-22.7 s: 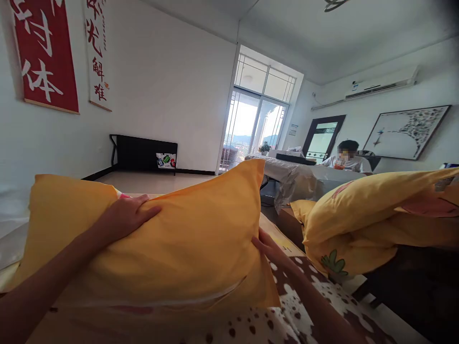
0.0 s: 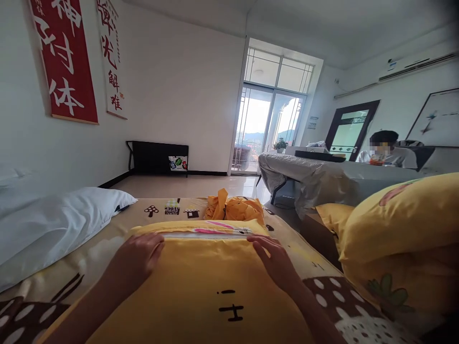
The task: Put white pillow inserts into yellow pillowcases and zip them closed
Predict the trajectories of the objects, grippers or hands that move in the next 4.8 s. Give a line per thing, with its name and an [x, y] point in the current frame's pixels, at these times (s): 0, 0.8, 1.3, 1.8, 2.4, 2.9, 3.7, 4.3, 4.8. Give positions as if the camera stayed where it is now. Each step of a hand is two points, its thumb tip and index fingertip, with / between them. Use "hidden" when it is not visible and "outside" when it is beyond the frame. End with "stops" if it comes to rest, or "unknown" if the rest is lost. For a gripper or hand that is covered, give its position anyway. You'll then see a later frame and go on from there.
yellow rabbit-print pillow with white insert: [197, 285] [196, 270] [197, 269] [210, 243] [205, 244] [205, 251] [208, 252] [202, 253] [201, 255]
left hand: [160, 243]/[161, 248] [151, 236]/[148, 232] [143, 235]/[147, 232] unknown
right hand: [254, 242]/[246, 241] [252, 232]/[253, 232] [251, 238]/[250, 240] [299, 248]/[296, 257] [267, 240]/[268, 247] [269, 240]/[265, 232] [269, 249]/[261, 241] [264, 249]/[253, 245] [250, 252]/[239, 256]

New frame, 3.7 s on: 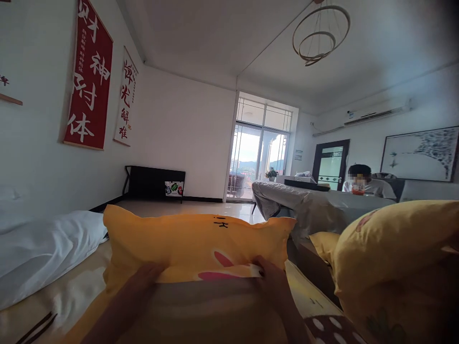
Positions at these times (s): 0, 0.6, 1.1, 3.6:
yellow rabbit-print pillow with white insert: [199, 279] [193, 278] [192, 280] [188, 308]
left hand: [152, 279]/[166, 271] [167, 299]/[174, 301] [167, 301]/[178, 303] [164, 274]/[154, 286]
right hand: [260, 276]/[252, 268] [254, 275]/[243, 270] [240, 278]/[230, 281] [224, 277]/[225, 289]

